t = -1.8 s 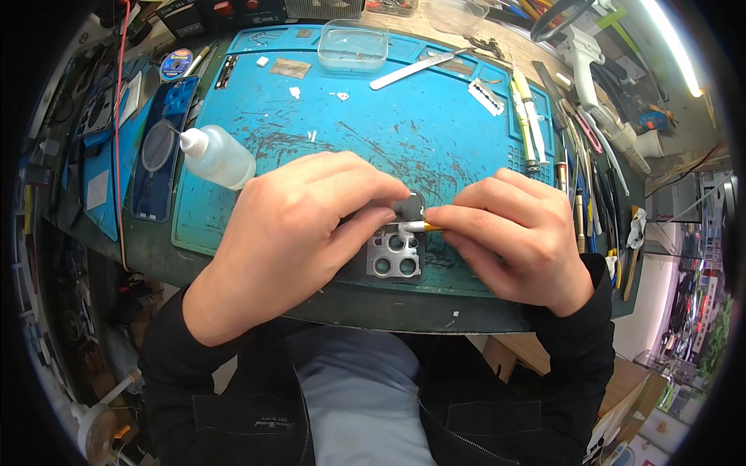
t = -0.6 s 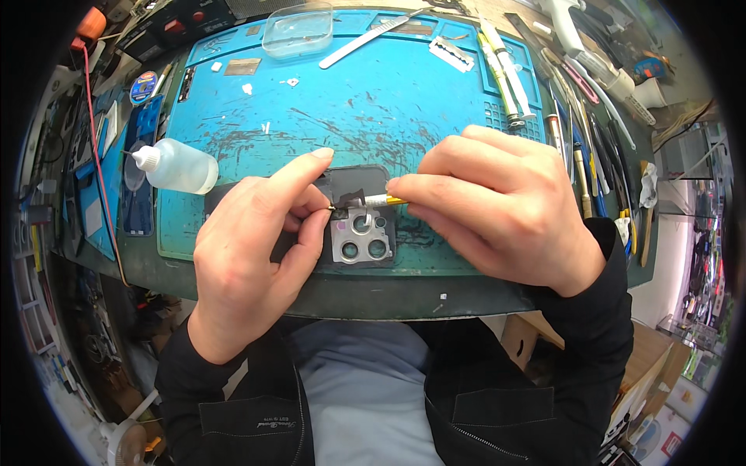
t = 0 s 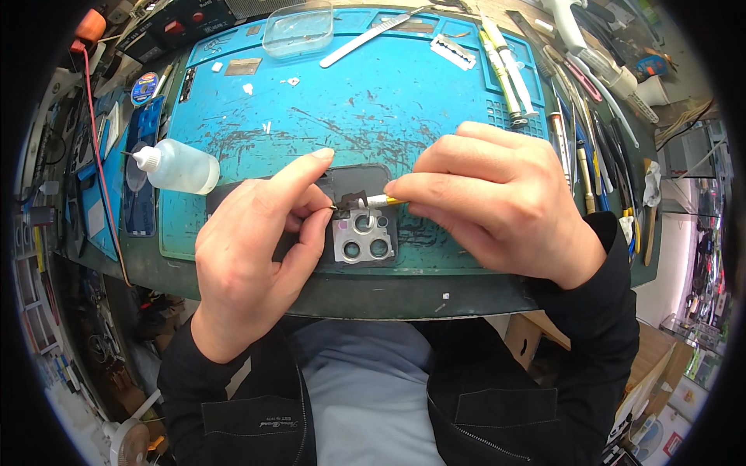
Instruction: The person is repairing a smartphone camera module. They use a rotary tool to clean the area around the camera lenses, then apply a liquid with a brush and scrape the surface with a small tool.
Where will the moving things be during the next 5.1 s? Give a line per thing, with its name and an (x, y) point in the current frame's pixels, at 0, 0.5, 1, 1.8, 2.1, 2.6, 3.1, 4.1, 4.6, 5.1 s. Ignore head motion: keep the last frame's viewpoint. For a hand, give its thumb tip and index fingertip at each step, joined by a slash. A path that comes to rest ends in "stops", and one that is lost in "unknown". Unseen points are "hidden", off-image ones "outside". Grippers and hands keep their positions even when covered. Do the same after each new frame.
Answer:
left hand: (312, 211)/(333, 149) (312, 212)/(332, 154) (313, 211)/(334, 153) (312, 212)/(325, 144) (302, 220)/(302, 155) (342, 241)/(325, 184) (343, 225)/(319, 175) (297, 222)/(259, 152) (303, 209)/(294, 118) (313, 208)/(306, 120)

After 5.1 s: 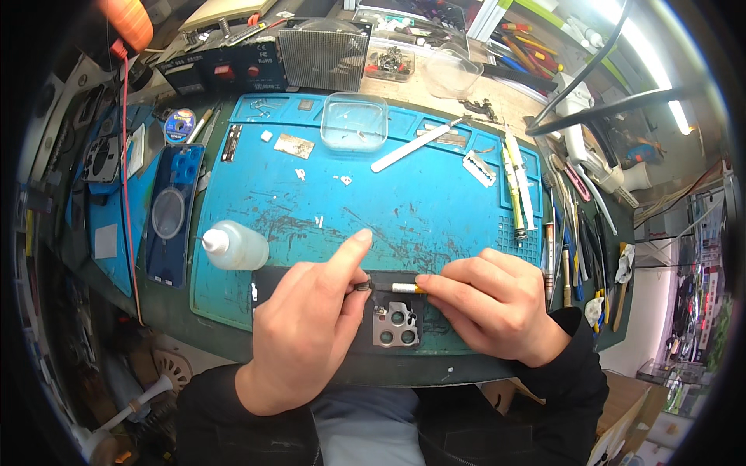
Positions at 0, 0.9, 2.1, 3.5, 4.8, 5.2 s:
black phone back panel with camera frame: (361, 310) (356, 306) (357, 308) (338, 305) (347, 302) (332, 300)
yellow-handled scraper knife: (420, 289) (414, 286) hidden hidden (464, 256) (446, 234)
translucent squeeze bottle with needle tip: (237, 246) (237, 246) (237, 246) (416, 252) (297, 212) (297, 212)
left hand: (345, 291)/(363, 227) (346, 302)/(358, 254) (356, 312)/(370, 279) (346, 319)/(355, 302) (354, 320)/(354, 279) (279, 341)/(277, 268)
right hand: (445, 296)/(429, 279) (445, 295)/(421, 276) (297, 259)/(241, 197) (429, 273)/(408, 249) (473, 266)/(481, 251) (432, 261)/(437, 240)

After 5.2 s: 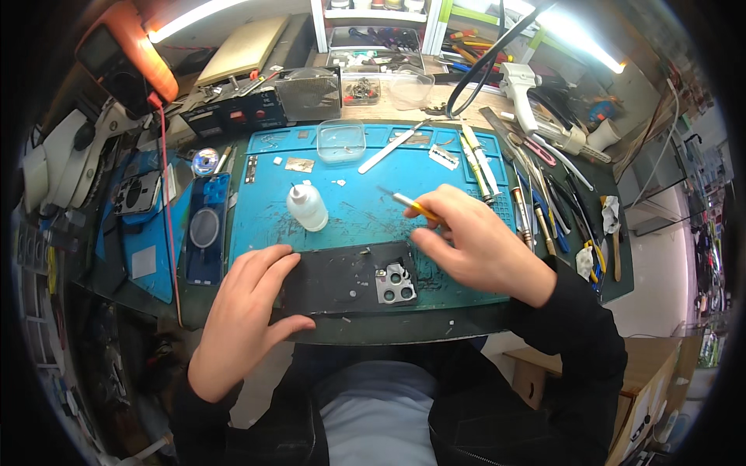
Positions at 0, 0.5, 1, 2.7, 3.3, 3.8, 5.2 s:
black phone back panel with camera frame: (344, 281) (358, 299) (371, 310) (382, 262) stops
yellow-handled scraper knife: (422, 211) (412, 247) (407, 261) (450, 341) (443, 340) stops
left hand: (304, 325)/(297, 258) (304, 313)/(316, 263) (344, 344)/(351, 317) (381, 291)/(373, 287) (372, 292)/(369, 290) (367, 294)/(365, 290) (381, 300)/(378, 294)
right hand: (415, 233)/(417, 218) (402, 278)/(404, 270) (397, 280)/(411, 279) (429, 344)/(438, 322) (425, 343)/(432, 321) stops

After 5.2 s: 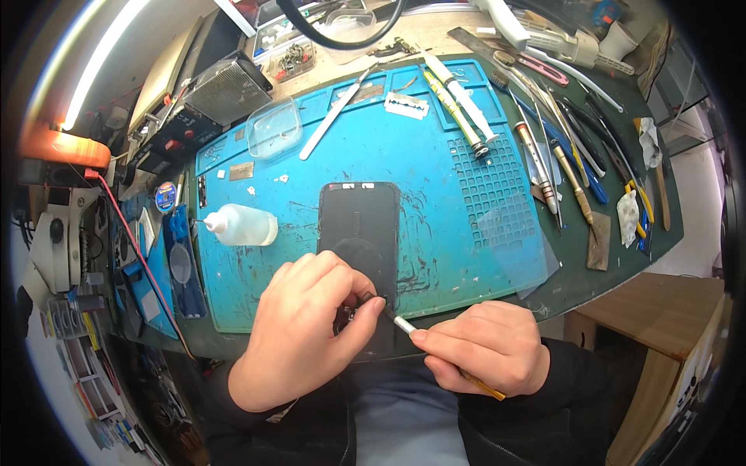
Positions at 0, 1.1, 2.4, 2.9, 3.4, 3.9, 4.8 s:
yellow-handled scraper knife: (443, 353) (438, 351) (437, 351) (437, 350) (447, 348) (507, 457) (464, 323)
left hand: (365, 304)/(357, 301) (350, 307)/(347, 301) unknown
right hand: (429, 352)/(421, 333) (420, 352)/(420, 329) (418, 353)/(417, 329) (419, 353)/(420, 328) (433, 343)/(429, 328) (506, 465)/outside (448, 339)/(449, 309)

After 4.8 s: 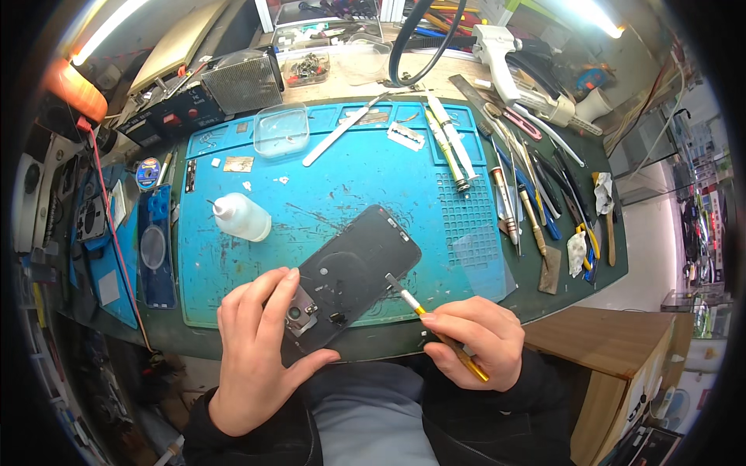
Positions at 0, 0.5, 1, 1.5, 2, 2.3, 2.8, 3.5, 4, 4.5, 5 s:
black phone back panel with camera frame: (347, 277) (345, 275) (342, 273) (339, 276) (341, 273) (344, 272) (348, 273) (350, 273) (348, 274) (355, 294) (359, 279)
yellow-handled scraper knife: (437, 329) (427, 332) (428, 333) (428, 331) (428, 332) (426, 333) (422, 336) (419, 335) (420, 334) (463, 317) (519, 298)
left hand: (327, 358)/(292, 275) (335, 360)/(293, 277) (338, 363)/(296, 279) (338, 361)/(298, 281) (338, 361)/(298, 283) (337, 360)/(296, 282) (338, 364)/(290, 281) (333, 360)/(289, 283) (333, 359)/(289, 282) (322, 347)/(305, 274) (241, 236)/(216, 202)
right hand: (420, 344)/(426, 315) (419, 341)/(415, 321) (419, 343)/(416, 323) (419, 343)/(418, 321) (419, 344)/(417, 322) (418, 344)/(415, 323) (414, 346)/(409, 327) (413, 343)/(407, 323) (413, 341)/(409, 322) (439, 336)/(447, 303) (499, 309)/(510, 279)

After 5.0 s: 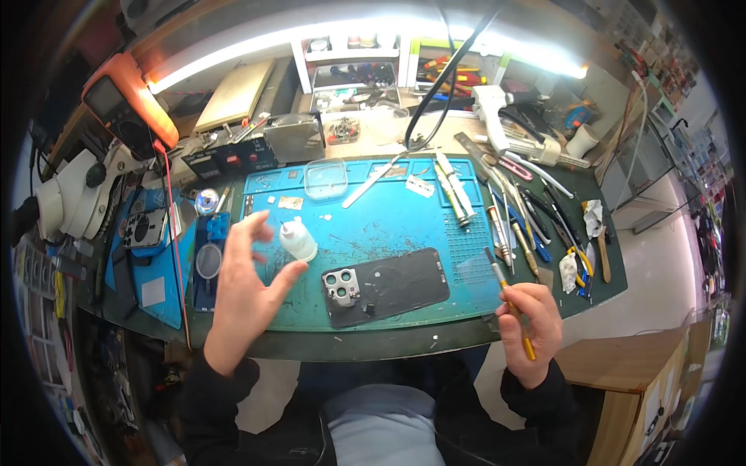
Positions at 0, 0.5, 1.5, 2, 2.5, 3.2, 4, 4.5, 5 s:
black phone back panel with camera frame: (385, 288) (385, 288) (384, 293) (386, 299) (379, 286) (358, 289) (349, 281) (354, 286) (353, 287)
yellow-handled scraper knife: (512, 305) (472, 289) (523, 127) (439, 269) (449, 274) (520, 238) (510, 270) stops
translucent squeeze bottle with needle tip: (298, 240) (445, 324) (489, 114) (453, 121) stops
left hand: (291, 257)/(274, 229) (439, 351)/(447, 278) (333, 328)/(336, 256) (334, 318)/(350, 249) (353, 301)/(354, 261) (352, 353)/(323, 287) (326, 342)/(304, 288) (328, 345)/(310, 298) (295, 338)/(301, 324)
right hand: (496, 316)/(503, 290) (437, 339)/(459, 291) (494, 112)/(497, 103) (422, 294)/(422, 278) (421, 293)/(421, 278) (515, 284)/(520, 258) (567, 215)/(568, 215) (571, 230)/(572, 230) (523, 248)/(528, 234)

